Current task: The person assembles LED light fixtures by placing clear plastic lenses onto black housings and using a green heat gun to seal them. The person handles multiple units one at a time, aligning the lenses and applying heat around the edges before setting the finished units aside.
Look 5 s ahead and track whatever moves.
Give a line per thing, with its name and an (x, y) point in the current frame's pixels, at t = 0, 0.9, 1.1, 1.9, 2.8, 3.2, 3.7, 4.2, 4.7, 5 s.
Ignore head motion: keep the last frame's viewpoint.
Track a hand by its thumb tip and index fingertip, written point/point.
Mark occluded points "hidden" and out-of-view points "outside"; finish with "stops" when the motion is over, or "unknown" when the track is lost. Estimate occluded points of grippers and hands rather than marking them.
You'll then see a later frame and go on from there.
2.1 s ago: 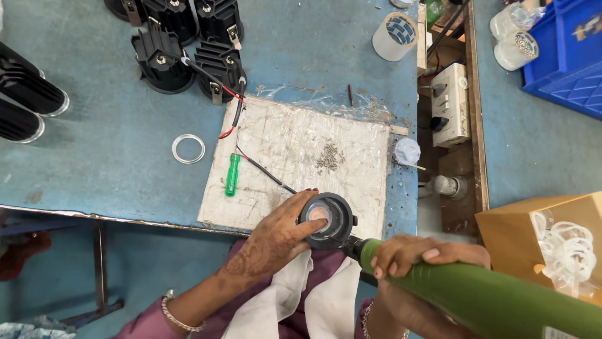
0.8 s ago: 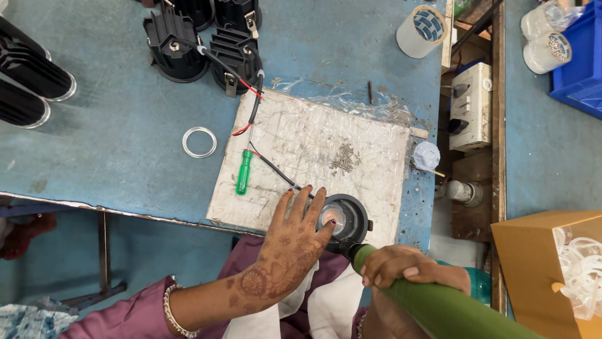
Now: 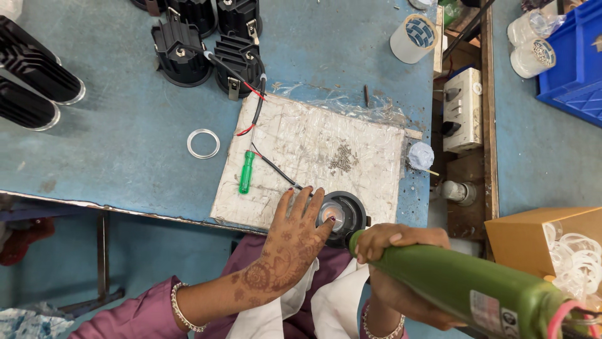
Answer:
green electric screwdriver: (456, 282) (518, 279) (518, 286) (518, 287) (487, 278) (498, 284) (523, 295) (532, 306) (530, 304) (523, 296)
left hand: (320, 235)/(328, 216) (332, 165)/(325, 161) (328, 158)/(326, 159) (336, 151)/(333, 150) (345, 147)/(347, 136) (351, 181)/(354, 173) (333, 283)/(345, 268) (334, 291)/(351, 255) (332, 290)/(351, 253) (333, 294)/(353, 258)
right hand: (463, 332)/(402, 242) outside/(475, 259) outside/(461, 262) outside/(450, 263) (531, 333)/(444, 250) outside/(455, 255) outside/(472, 279) outside/(453, 282) outside/(451, 284) outside/(451, 286)

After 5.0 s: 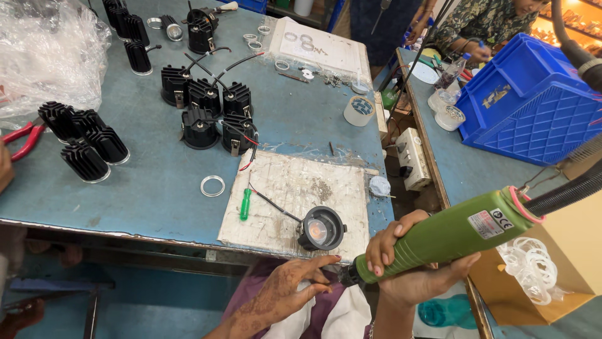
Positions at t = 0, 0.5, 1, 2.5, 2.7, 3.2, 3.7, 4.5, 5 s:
green electric screwdriver: (444, 236) (461, 240) (472, 229) (381, 203) (378, 206) (366, 202) (363, 193) (356, 196) (418, 211)
black LED housing with lens: (322, 229) (322, 229) (312, 234) (312, 244) stops
left hand: (325, 293)/(336, 257) (318, 256)/(294, 212) (309, 259)/(297, 207) (316, 267)/(310, 223) stops
right hand: (484, 266)/(402, 245) (502, 269)/(414, 238) (505, 259)/(424, 221) (394, 224)/(345, 197) (389, 226)/(341, 200) (378, 219)/(335, 196) (378, 209)/(336, 190) (318, 194)/(328, 192) (369, 205)/(378, 203)

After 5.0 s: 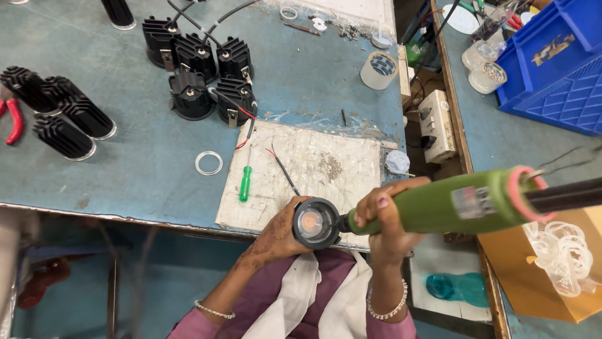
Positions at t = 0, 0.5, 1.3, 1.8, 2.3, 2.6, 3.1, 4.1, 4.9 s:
green electric screwdriver: (442, 205) (413, 206) (412, 208) (403, 201) (427, 218) (420, 231) (407, 240) (405, 239) (375, 197)
left hand: (321, 247)/(313, 201) (319, 251)/(308, 202) (319, 252)/(308, 204) (317, 246)/(307, 200) (312, 244)/(311, 189) (315, 245)/(318, 196) stops
right hand: (382, 195)/(393, 192) (358, 199)/(368, 196) (352, 201)/(365, 199) (354, 191)/(366, 190) (368, 207)/(378, 201) (361, 221)/(371, 213) (356, 234)/(368, 224) (348, 222)/(357, 219) (326, 191)/(338, 184)

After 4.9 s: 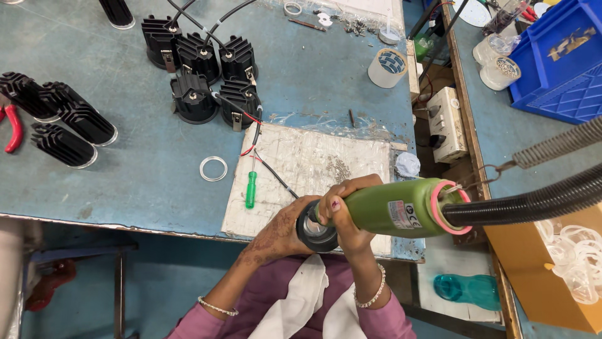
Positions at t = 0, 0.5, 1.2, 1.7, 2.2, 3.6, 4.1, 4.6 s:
green electric screwdriver: (390, 207) (385, 216) (434, 166) (556, 88) stops
black LED housing with lens: (317, 227) (314, 224) (321, 224) (323, 235) (247, 199) (192, 83) stops
left hand: (323, 251)/(323, 202) (324, 249)/(324, 199) (321, 247)/(324, 199) (324, 248)/(331, 213) (261, 210)/(237, 175) outside outside outside
right hand: (336, 197)/(348, 190) (329, 199)/(342, 194) (384, 182)/(387, 176) (520, 243)/(562, 229) (355, 189)/(360, 182) (350, 189)/(352, 187) unknown

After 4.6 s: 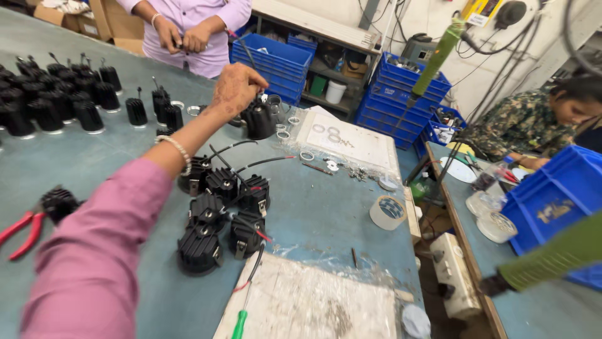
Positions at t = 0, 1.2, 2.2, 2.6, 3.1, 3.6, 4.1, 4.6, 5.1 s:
black LED housing with exposed chip: (260, 121) outside outside outside stops
left hand: (266, 84)/(272, 80) outside outside outside outside outside outside stops
right hand: (351, 326)/(360, 320) outside outside outside outside outside outside outside outside

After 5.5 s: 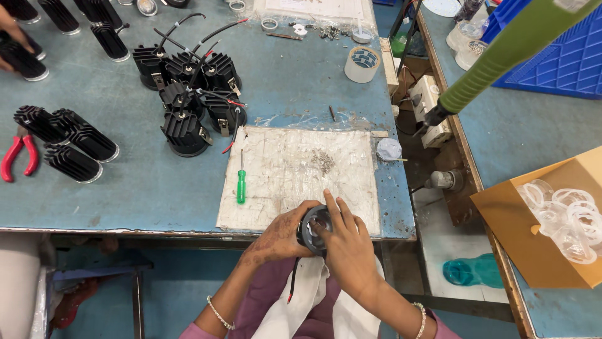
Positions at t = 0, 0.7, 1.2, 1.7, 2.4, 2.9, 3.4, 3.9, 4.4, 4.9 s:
right hand: (333, 242)/(316, 224) (337, 240)/(317, 223) (338, 239)/(322, 220) (332, 240)/(325, 221) (335, 239)/(327, 222) (334, 240)/(322, 222) (334, 240)/(329, 225) stops

